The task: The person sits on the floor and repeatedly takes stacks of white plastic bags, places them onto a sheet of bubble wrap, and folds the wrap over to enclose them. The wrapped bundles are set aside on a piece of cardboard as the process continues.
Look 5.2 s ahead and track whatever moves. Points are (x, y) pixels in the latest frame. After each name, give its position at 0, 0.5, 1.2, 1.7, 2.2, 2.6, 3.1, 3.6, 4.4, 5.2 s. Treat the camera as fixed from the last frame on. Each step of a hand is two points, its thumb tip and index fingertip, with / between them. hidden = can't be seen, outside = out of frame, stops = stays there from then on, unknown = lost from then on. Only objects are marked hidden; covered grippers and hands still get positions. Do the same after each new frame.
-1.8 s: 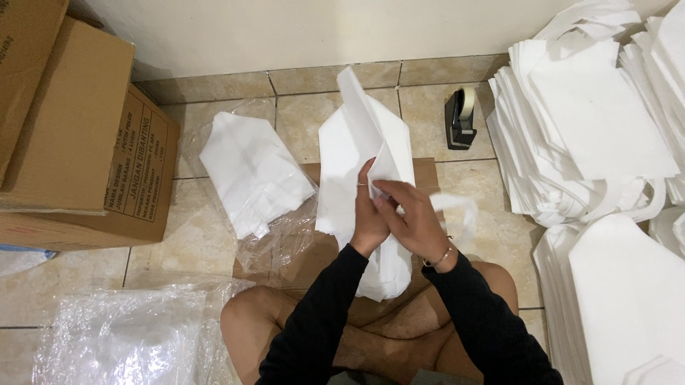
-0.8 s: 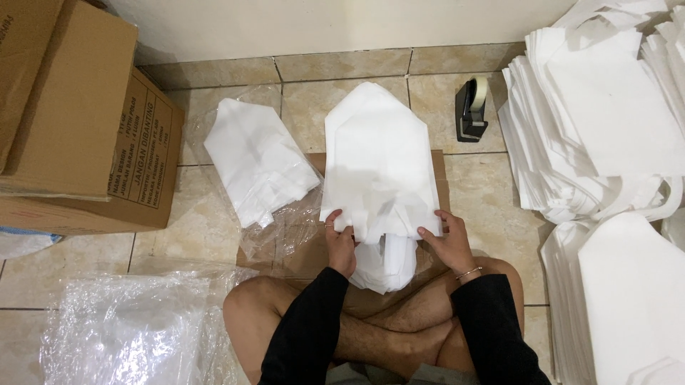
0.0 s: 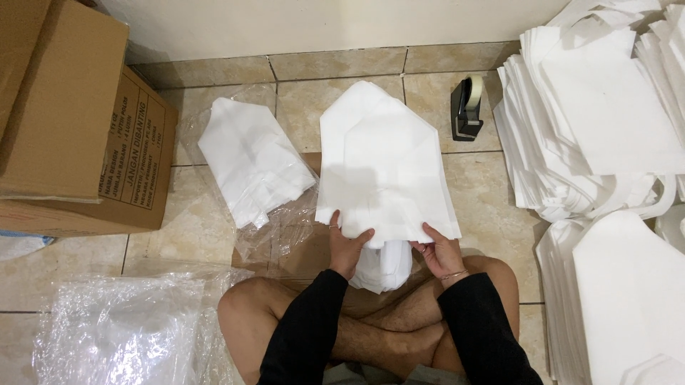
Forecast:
white fabric tote bag: (394, 180) (391, 182) (389, 211) (391, 288) (349, 299) (319, 280) (294, 245) (268, 203) (240, 168) (248, 160)
clear plastic packing sleeve: (257, 173) (257, 173) (257, 173) (257, 173) (250, 169) (249, 166) (250, 168) (248, 172) (241, 171) (235, 165)
left hand: (374, 228)/(340, 213) (373, 234)/(350, 216) (365, 262)/(343, 238) (279, 257)/(271, 243) (263, 232)/(261, 228) (258, 226)/(258, 225) (258, 222)/(256, 225) (255, 225)/(252, 227) (258, 226)/(256, 229) (264, 226)/(260, 230)
right hand: (424, 225)/(425, 219) (417, 236)/(424, 225) (430, 256)/(430, 241) (467, 334)/(471, 302) (412, 335)/(412, 310) (370, 309)/(371, 284) (342, 279)/(345, 263) (315, 238)/(314, 227) (278, 184)/(282, 190) (281, 190)/(294, 196)

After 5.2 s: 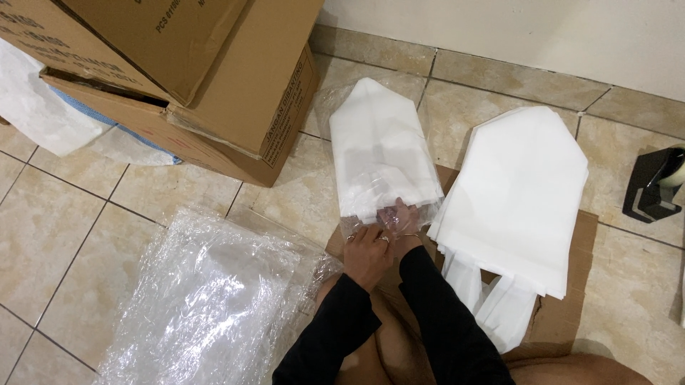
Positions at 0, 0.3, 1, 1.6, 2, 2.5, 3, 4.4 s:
white fabric tote bag: (514, 198) (514, 198) (514, 198) (514, 198) (514, 198) (514, 198) (517, 195) (537, 235)
clear plastic packing sleeve: (380, 163) (379, 161) (379, 160) (380, 158) (386, 167) (393, 175) stops
left hand: (391, 239)/(386, 241) (393, 238)/(387, 241) (391, 238)/(387, 239) (387, 242)/(385, 240) (390, 249)/(386, 244) (474, 274)/(473, 253) (484, 257)/(470, 237) (480, 268)/(469, 244)
right hand: (399, 196)/(407, 206) (386, 204)/(395, 200) (379, 200)/(395, 207) (382, 196)/(396, 202) (408, 246)/(405, 238) (557, 282)/(566, 275) (550, 271)/(563, 269) (488, 302)/(491, 293)

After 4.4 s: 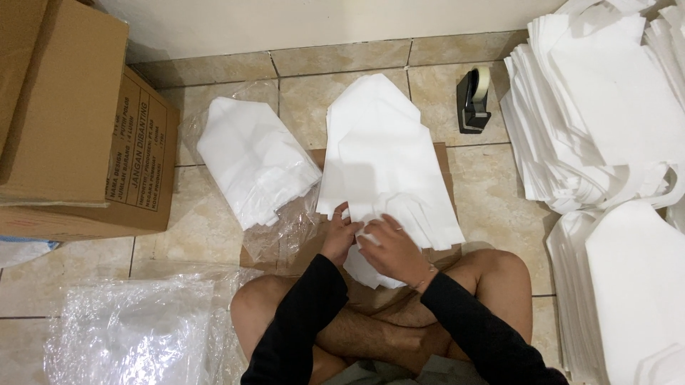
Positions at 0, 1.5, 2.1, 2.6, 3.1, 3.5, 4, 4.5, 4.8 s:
white fabric tote bag: (394, 176) (396, 183) (397, 194) (386, 305) (330, 288) (311, 275) stops
clear plastic packing sleeve: (258, 173) (258, 173) (258, 173) (253, 170) (252, 164) stops
left hand: (362, 221)/(351, 206) (373, 230)/(346, 207) (350, 245)/(333, 225) (286, 243)/(283, 231) (263, 227)/(283, 208) (253, 225)/(278, 196) (248, 230)/(271, 206) (224, 243)/(256, 212) (225, 236)/(259, 202)
right hand: (363, 246)/(361, 237) (426, 231)/(429, 222) (441, 257)/(444, 238) (473, 349)/(467, 336) (383, 329)/(381, 303) (356, 318)/(355, 301) (350, 319)/(349, 301) (351, 327)/(351, 314) (354, 329)/(354, 323)

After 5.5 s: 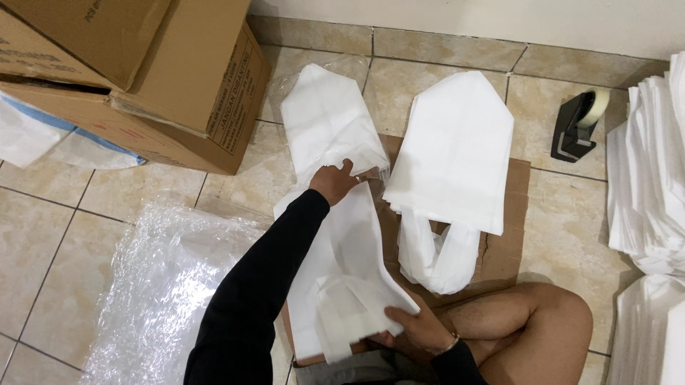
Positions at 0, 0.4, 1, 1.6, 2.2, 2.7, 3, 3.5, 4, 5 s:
white fabric tote bag: (345, 267) (356, 235) (327, 155) (330, 136) (327, 129) (319, 124) (326, 129) stops
clear plastic packing sleeve: (331, 128) (330, 130) (328, 137) (329, 141) (329, 136) (318, 131) (326, 137) (327, 140) (328, 147) (328, 147)
left hand: (355, 182)/(345, 167) (320, 192)/(350, 177) (320, 196)/(346, 179) (341, 204)/(337, 203) (332, 201)/(330, 207) (306, 185)/(307, 188) (321, 199)/(322, 203) (331, 209)/(331, 210) (425, 215)/(418, 193) (432, 169)/(402, 164)
right hand: (383, 310)/(378, 298) (387, 290)/(384, 289) (362, 186)/(365, 185) (365, 179)/(360, 179) (350, 175)/(358, 186) (341, 177)/(350, 181) (334, 178)/(344, 186) (345, 203)/(341, 211) (494, 209)/(507, 203) (495, 185)/(505, 176)

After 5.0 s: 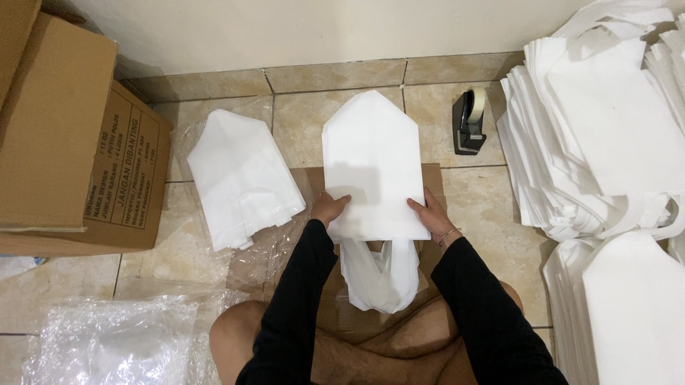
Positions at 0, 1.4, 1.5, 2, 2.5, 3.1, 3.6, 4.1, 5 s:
left hand: (349, 193)/(324, 193) (348, 218)/(344, 207) (355, 218)/(350, 203) (350, 219)/(326, 194) (338, 212)/(330, 215) (346, 219)/(348, 224) (342, 218)/(345, 222) (344, 221)/(338, 210) (366, 234)/(336, 204)
right hand: (406, 198)/(416, 184) (403, 236)/(412, 215) (395, 238)/(404, 211) (428, 206)/(418, 181) (392, 236)/(386, 219) (386, 235)/(394, 222) (403, 275)/(408, 276) (393, 264)/(398, 253) (375, 253)/(384, 223)

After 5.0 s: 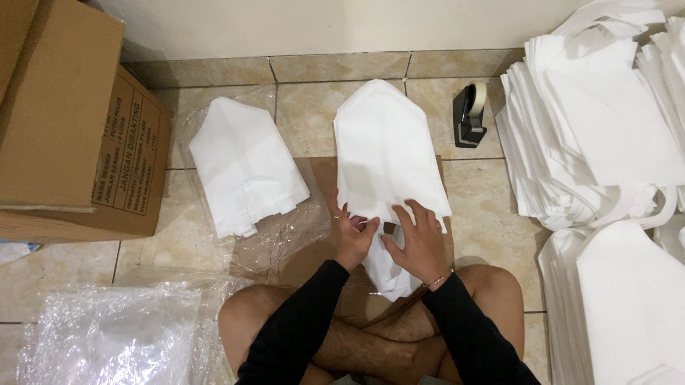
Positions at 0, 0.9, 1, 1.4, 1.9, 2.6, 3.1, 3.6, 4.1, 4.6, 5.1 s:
white fabric tote bag: (390, 158) (413, 178) (411, 174) (402, 192) (397, 193) (409, 191) (383, 287) (345, 305) (296, 283) (287, 251) (258, 193)
clear plastic packing sleeve: (252, 180) (252, 180) (252, 180) (252, 180) (252, 180) (252, 180) (252, 180) (245, 173) (244, 168) (245, 168) (246, 176)
left hand: (375, 218)/(345, 189) (390, 235)/(364, 212) (383, 232)/(351, 215) (375, 234)/(345, 211) (373, 236)/(349, 215) (359, 229)/(350, 224) (270, 268)/(271, 232) (259, 225)/(258, 223) (265, 217)/(261, 222) (236, 238)/(243, 231) (252, 239)/(251, 239)
right hand: (385, 236)/(394, 207) (430, 228)/(430, 229) (427, 235)/(430, 235) (444, 237)/(445, 234) (422, 242)/(433, 223) (437, 237)/(441, 227) (440, 323)/(434, 296) (391, 346)/(392, 318) (328, 322)/(337, 300) (319, 295)/(327, 274) (288, 234)/(293, 233)

